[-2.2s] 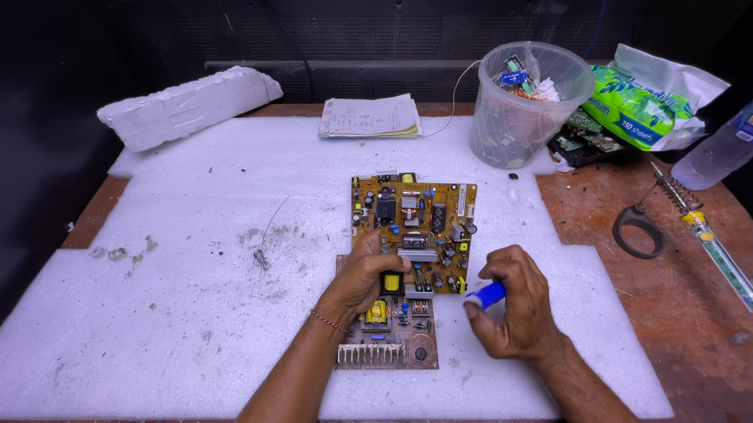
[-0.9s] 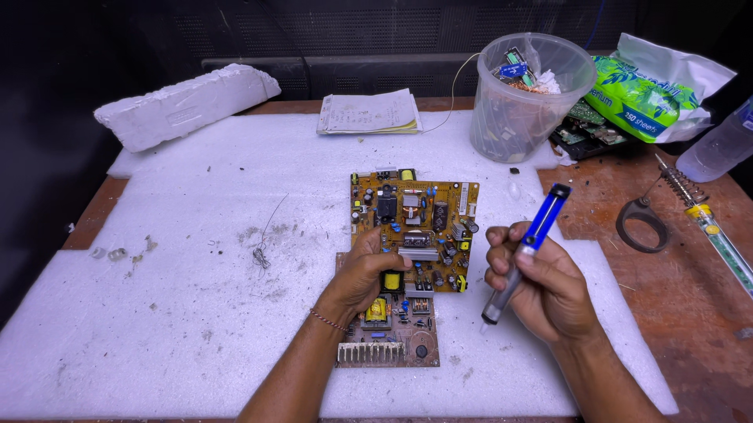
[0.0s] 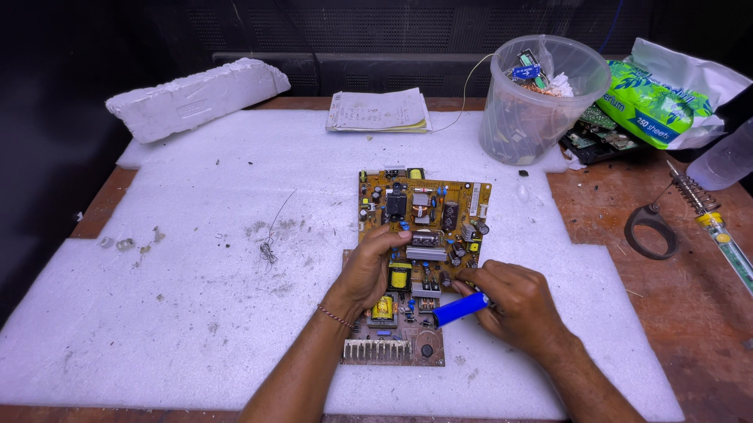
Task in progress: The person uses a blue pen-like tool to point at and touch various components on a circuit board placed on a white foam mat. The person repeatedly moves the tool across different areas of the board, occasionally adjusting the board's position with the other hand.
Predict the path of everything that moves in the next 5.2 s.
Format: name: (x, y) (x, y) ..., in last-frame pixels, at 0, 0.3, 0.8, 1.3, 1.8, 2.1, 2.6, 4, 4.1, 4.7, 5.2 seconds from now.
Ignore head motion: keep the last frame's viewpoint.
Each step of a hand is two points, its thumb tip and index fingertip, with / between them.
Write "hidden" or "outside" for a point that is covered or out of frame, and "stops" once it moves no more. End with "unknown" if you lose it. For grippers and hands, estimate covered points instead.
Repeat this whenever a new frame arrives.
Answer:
blue and silver desoldering pump: (475, 302) (508, 284) (520, 275) (502, 278) (494, 283) (455, 317) (448, 311) (450, 312) (450, 314) (439, 317) (432, 308)
left hand: (410, 235)/(400, 242) (388, 236)/(396, 227) (396, 222)/(412, 229) (405, 231)/(418, 223) (399, 228)/(409, 216) (410, 229)/(396, 214) (416, 232)/(423, 233) (418, 233)/(428, 225) (415, 234)/(399, 219) (417, 234)/(424, 227) (420, 234)/(431, 228)
right hand: (455, 286)/(457, 277) (483, 263)/(485, 259) (493, 255)/(493, 249) (480, 259)/(476, 251) (479, 262)/(475, 251) (449, 289)/(433, 269) (437, 294)/(429, 272) (443, 294)/(430, 270) (442, 295)/(428, 271) (442, 303)/(422, 270) (445, 296)/(423, 269)

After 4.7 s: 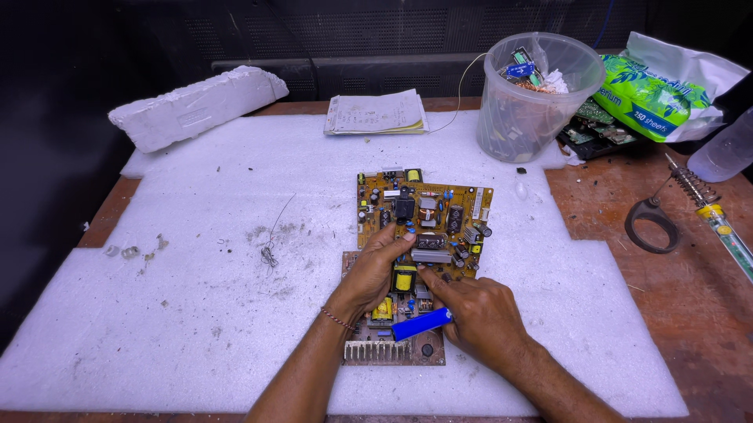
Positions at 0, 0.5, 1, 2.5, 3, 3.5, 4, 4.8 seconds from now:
blue and silver desoldering pump: (439, 317) (432, 309) (439, 314) (432, 310) (429, 305) (428, 293) (492, 295) (516, 279)
left hand: (415, 235)/(422, 228) (418, 235)/(429, 229) (413, 234)/(419, 223) (416, 238)/(430, 224) (410, 239)/(422, 225) (417, 233)/(430, 220) (392, 236)/(402, 224) (396, 237)/(401, 226)
right hand: (442, 303)/(421, 271) (444, 296)/(421, 270) (427, 287)/(425, 271) (426, 283)/(421, 270) (429, 278)/(426, 271) (428, 274)/(432, 276) (475, 256)/(478, 257) (491, 245)/(491, 245)

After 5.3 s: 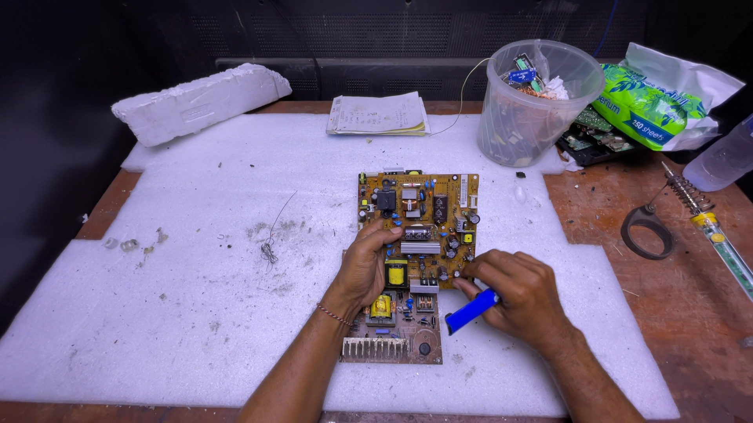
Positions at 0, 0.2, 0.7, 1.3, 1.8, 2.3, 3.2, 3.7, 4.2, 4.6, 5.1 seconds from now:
blue and silver desoldering pump: (484, 301) (508, 292) (479, 306) (499, 288) (505, 291) (561, 311) (540, 296) (500, 285) stops
left hand: (393, 234)/(399, 225) (390, 241)/(392, 233) (391, 249)/(368, 246) (388, 254)/(397, 241) (388, 252)/(381, 244) (390, 238)/(370, 243) (391, 236)/(370, 243) (384, 259)/(398, 232) (390, 257)/(392, 251) (389, 261)/(401, 228) (388, 264)/(404, 232)
right hand: (454, 276)/(461, 274) (475, 267)/(489, 269) (448, 285)/(466, 281) (468, 266)/(478, 260) (473, 267)/(482, 263) (505, 302)/(507, 260) (489, 285)/(495, 264) (468, 275)/(475, 276) (470, 267)/(477, 272) stops

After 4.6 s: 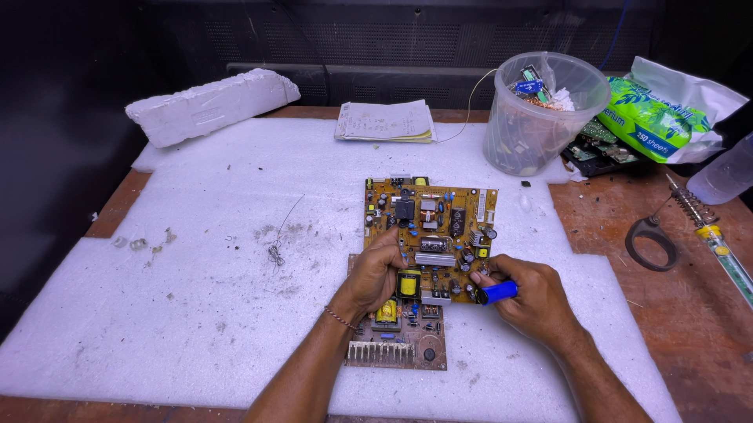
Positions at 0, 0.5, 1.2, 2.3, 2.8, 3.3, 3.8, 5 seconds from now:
blue and silver desoldering pump: (505, 290) (506, 288) (506, 291) (554, 232) (523, 268) (524, 287) (510, 287) (505, 293)
left hand: (394, 267)/(407, 234) (395, 269)/(410, 238) (398, 259)/(400, 250) (410, 256)/(401, 248) (403, 252)/(410, 234) (397, 266)/(407, 241) (394, 265)/(406, 232) (393, 262)/(401, 249)
right hand: (477, 274)/(484, 280) (478, 272)/(487, 280) (477, 276)/(485, 279) (584, 230)/(564, 221) (498, 238)/(488, 231) (493, 264)/(496, 263) (479, 271)/(482, 262) (475, 273)/(481, 270)

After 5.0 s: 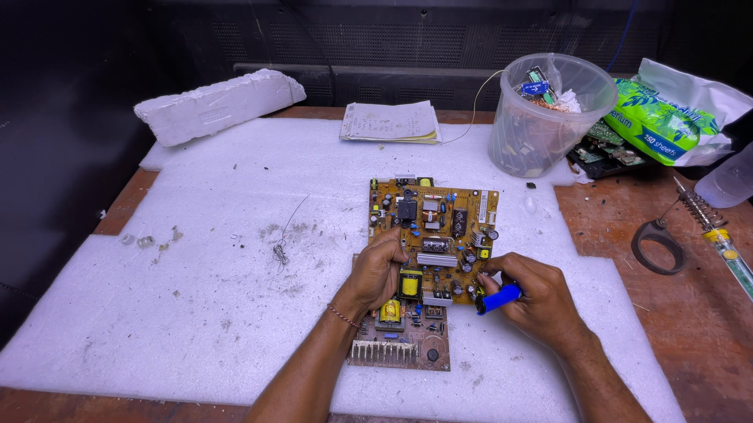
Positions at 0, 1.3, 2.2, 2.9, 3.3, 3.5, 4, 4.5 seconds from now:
blue and silver desoldering pump: (508, 294) (507, 296) (507, 296) (503, 302) (501, 303) (501, 302) (510, 305) (470, 304)
left hand: (396, 262)/(404, 249) (402, 257)/(388, 255) (404, 257)/(390, 254) (412, 234)/(423, 209) (407, 229)/(421, 224) (406, 231)/(419, 229) (416, 237)/(426, 219) (412, 235)/(421, 212)
right hand: (479, 274)/(485, 271) (478, 283)/(484, 273) (479, 282)/(485, 273) (472, 284)/(480, 279) (470, 287)/(478, 281) (471, 286)/(478, 280) (474, 291)/(482, 281) (455, 284)/(461, 249)

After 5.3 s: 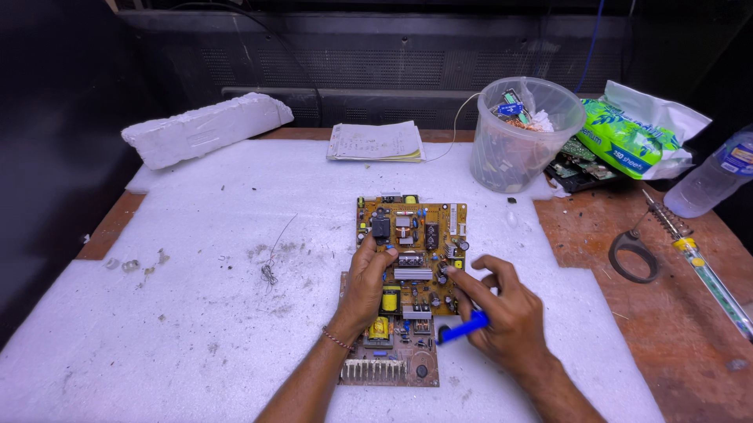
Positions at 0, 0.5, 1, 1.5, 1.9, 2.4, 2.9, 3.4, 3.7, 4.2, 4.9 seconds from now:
blue and silver desoldering pump: (474, 322) (457, 352) (492, 310) (485, 306) (502, 313) (445, 347) (438, 327) (426, 332) (466, 324) (459, 298) (510, 311)
left hand: (394, 251)/(402, 234) (381, 255)/(400, 232) (387, 268)/(380, 266) (401, 259)/(406, 238) (393, 253)/(397, 241) (396, 257)/(391, 263) (398, 255)/(405, 247) (395, 253)/(397, 258) (395, 253)/(405, 247) (401, 253)/(414, 246) (394, 258)/(406, 235)
right hand: (455, 292)/(453, 268) (438, 312)/(433, 311) (458, 301)/(472, 281) (457, 295)/(475, 291) (482, 288)/(477, 285) (430, 315)/(420, 293) (429, 305)/(420, 288) (419, 310)/(409, 289) (452, 291)/(447, 278) (445, 274)/(446, 266) (480, 276)/(487, 274)

